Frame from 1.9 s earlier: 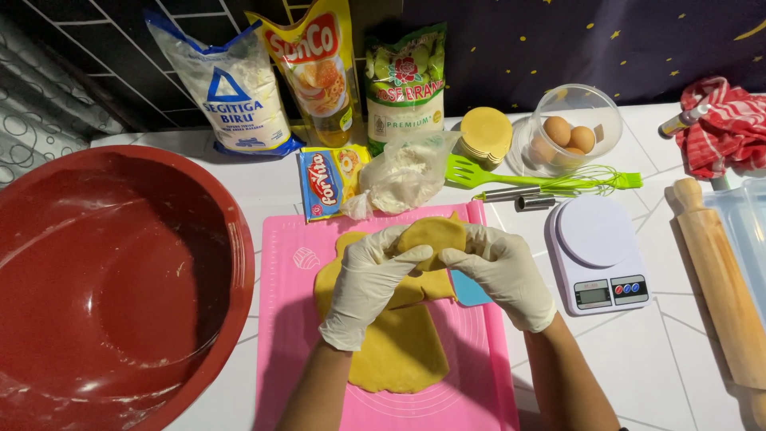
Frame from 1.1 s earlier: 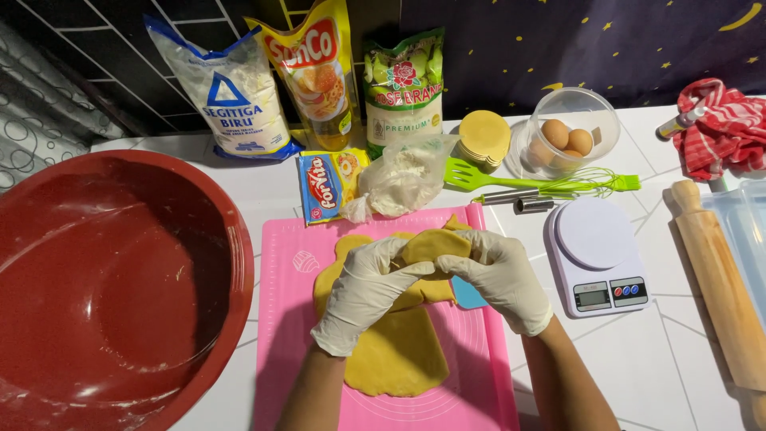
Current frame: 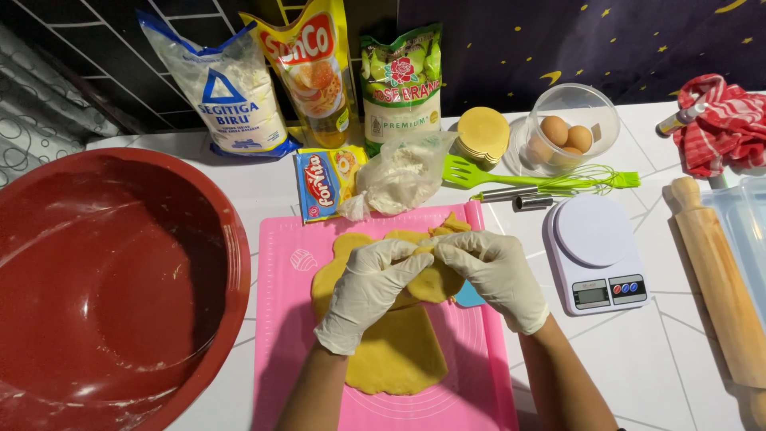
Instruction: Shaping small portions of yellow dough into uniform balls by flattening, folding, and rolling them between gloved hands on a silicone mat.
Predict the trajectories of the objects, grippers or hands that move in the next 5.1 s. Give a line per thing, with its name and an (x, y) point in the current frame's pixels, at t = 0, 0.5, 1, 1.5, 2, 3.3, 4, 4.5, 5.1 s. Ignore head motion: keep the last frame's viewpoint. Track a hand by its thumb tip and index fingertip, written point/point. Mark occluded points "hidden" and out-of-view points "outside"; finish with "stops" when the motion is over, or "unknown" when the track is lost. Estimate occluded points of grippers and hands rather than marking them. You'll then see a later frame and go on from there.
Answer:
small flattened piece of yellow dough: (433, 271) (431, 251) (430, 267) (432, 268) (430, 263) (434, 261) (434, 256) (430, 260) (428, 265)
left hand: (438, 254)/(435, 256) (432, 266)/(421, 247) (435, 279)/(428, 262) (436, 269)/(431, 254) (437, 267)/(432, 255) (437, 265)/(433, 253) (403, 239)/(410, 249) (417, 244)/(415, 239) (427, 253)/(422, 241)
right hand: (426, 252)/(427, 248) (422, 254)/(426, 230) (429, 259)/(430, 235) (433, 255)/(434, 234) (431, 258)/(433, 233) (440, 243)/(441, 241) (447, 239)/(445, 231) (436, 244)/(439, 236) (434, 246)/(432, 232)

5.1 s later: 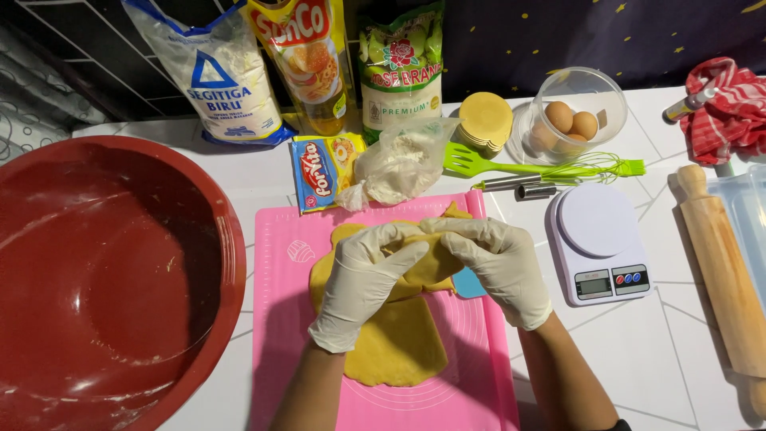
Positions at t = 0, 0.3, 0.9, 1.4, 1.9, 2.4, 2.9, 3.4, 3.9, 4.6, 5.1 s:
left hand: (429, 245)/(423, 232) (436, 245)/(431, 233) (441, 258)/(430, 240) (436, 266)/(428, 246) (437, 256)/(431, 242) (438, 246)/(434, 240) (431, 248)/(433, 238) (430, 251)/(430, 244) (434, 250)/(431, 238) (434, 253)/(429, 239) (442, 263)/(432, 239)
right hand: (435, 237)/(434, 223) (428, 245)/(431, 229) (438, 238)/(442, 230) (425, 250)/(429, 236) (424, 251)/(430, 238) (439, 243)/(441, 239) (440, 240)/(441, 239) (439, 238)/(443, 241) (426, 252)/(432, 243) (424, 253)/(427, 228) (433, 244)/(437, 231)

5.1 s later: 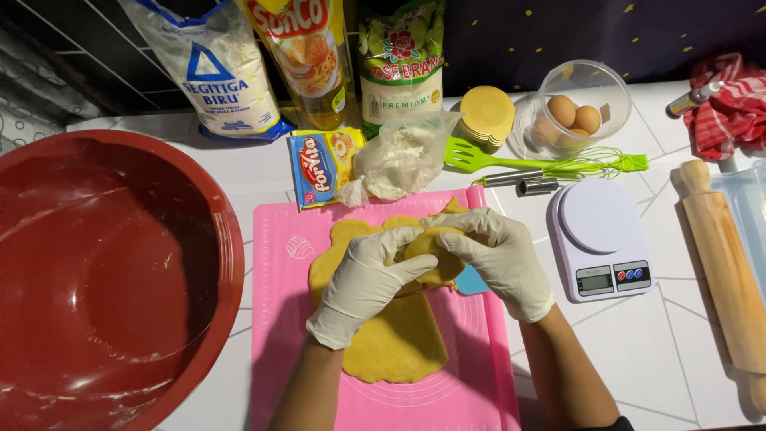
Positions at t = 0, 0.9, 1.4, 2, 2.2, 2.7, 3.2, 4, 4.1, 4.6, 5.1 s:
small flattened piece of yellow dough: (436, 253) (438, 257) (434, 244) (441, 250) (440, 256) (442, 252) (441, 249) (436, 258) (434, 250) (437, 247) (445, 237)
left hand: (444, 260)/(433, 236) (437, 257)/(434, 241) (427, 242)/(422, 223) (445, 253)/(441, 234) (442, 255)/(439, 240) (445, 256)/(440, 243) (447, 256)/(441, 239) (441, 267)/(436, 249) (442, 252)/(438, 235) (441, 255)/(437, 239) (440, 257)/(430, 230)
right hand: (434, 240)/(438, 227) (441, 235)/(442, 227) (439, 231)/(441, 217) (431, 238)/(436, 220) (436, 239)/(441, 221) (437, 240)/(440, 224) (447, 233)/(451, 220) (436, 239)/(439, 228) (439, 232)/(441, 223) (426, 255)/(431, 227) (428, 240)/(437, 203)

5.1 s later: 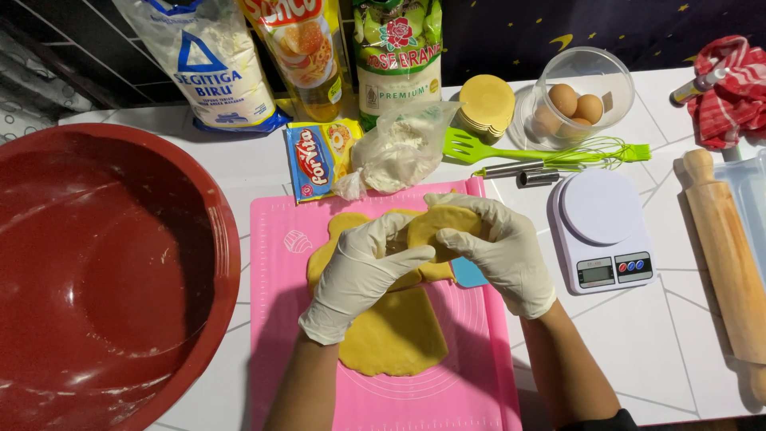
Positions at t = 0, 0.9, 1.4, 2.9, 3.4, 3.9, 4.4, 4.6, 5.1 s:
small flattened piece of yellow dough: (443, 231) (437, 247) (431, 241) (419, 241) (423, 250) (426, 249) (427, 251) (427, 251) (428, 244)
left hand: (438, 251)/(428, 224) (433, 239)/(428, 229) (437, 235)/(433, 225) (412, 221)/(410, 212) (415, 222)/(416, 220) (432, 230)/(424, 224) (433, 231)/(426, 227) (438, 232)/(431, 224) (450, 243)/(443, 224)
right hand: (426, 234)/(435, 195) (444, 224)/(448, 218) (427, 238)/(433, 225) (423, 236)/(424, 190) (422, 229)/(427, 211) (435, 219)/(438, 219) (439, 221)/(439, 227) (430, 227)/(434, 222) (432, 225)/(434, 218)

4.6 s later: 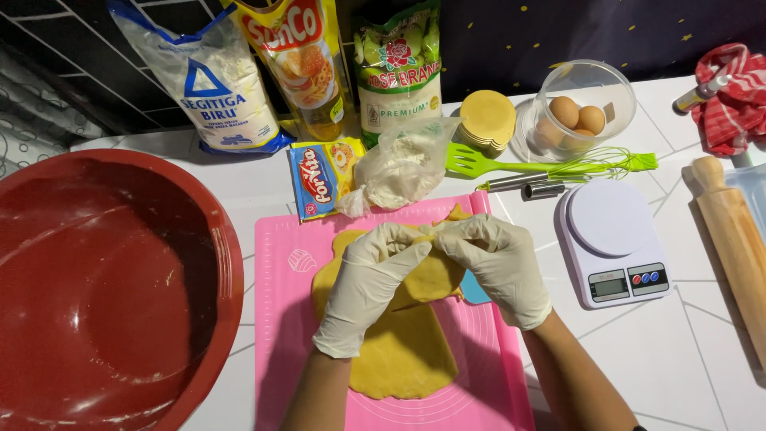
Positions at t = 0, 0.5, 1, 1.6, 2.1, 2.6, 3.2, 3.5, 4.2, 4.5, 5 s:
small flattened piece of yellow dough: (432, 267) (433, 260) (438, 266) (424, 250) (423, 250) (430, 259) (428, 255) (429, 264) (433, 263) (429, 259) (428, 247)
left hand: (442, 247)/(434, 239) (454, 258)/(447, 239) (440, 275)/(432, 254) (431, 248)/(425, 231) (434, 252)/(420, 226) (444, 254)/(435, 233) (430, 244)/(428, 226) (439, 251)/(436, 233) (436, 252)/(436, 236) (434, 250)/(430, 234) (434, 248)/(428, 235)
right hand: (434, 242)/(438, 237) (436, 241)/(437, 233) (429, 240)/(425, 226) (449, 231)/(442, 235) (427, 238)/(429, 217) (438, 234)/(443, 239) (441, 228)/(448, 238) (434, 227)/(438, 233) (440, 227)/(435, 234) (433, 238)/(436, 236) (422, 248)/(429, 224)

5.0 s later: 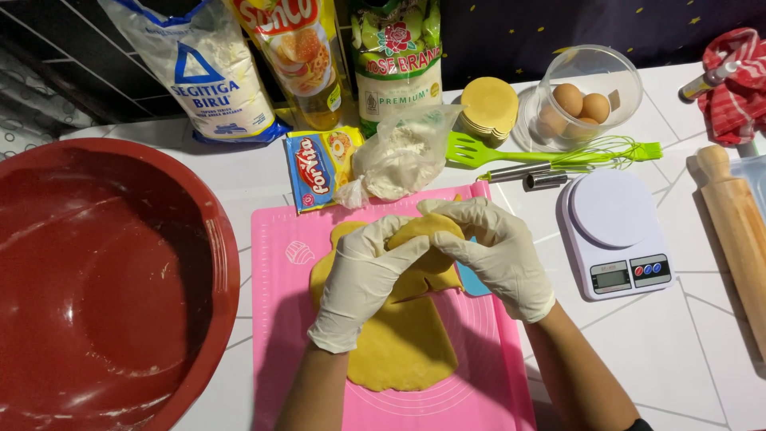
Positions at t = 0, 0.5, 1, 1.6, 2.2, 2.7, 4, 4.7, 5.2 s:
small flattened piece of yellow dough: (429, 239) (429, 241) (426, 236) (426, 236) (424, 236) (427, 239) (437, 246) (435, 254) (439, 257)
left hand: (435, 240)/(429, 227) (435, 234)/(430, 221) (423, 232)/(417, 219) (413, 228)/(413, 223) (416, 228)/(411, 216) (430, 234)/(426, 214) (450, 250)/(443, 229) (445, 237)/(444, 224) (438, 246)/(440, 240)
right hand: (422, 240)/(429, 215) (442, 222)/(440, 224) (437, 232)/(442, 212) (438, 236)/(443, 224) (437, 237)/(444, 217) (449, 223)/(448, 221) (446, 226)/(450, 227) (432, 230)/(435, 216) (450, 216)/(441, 224)

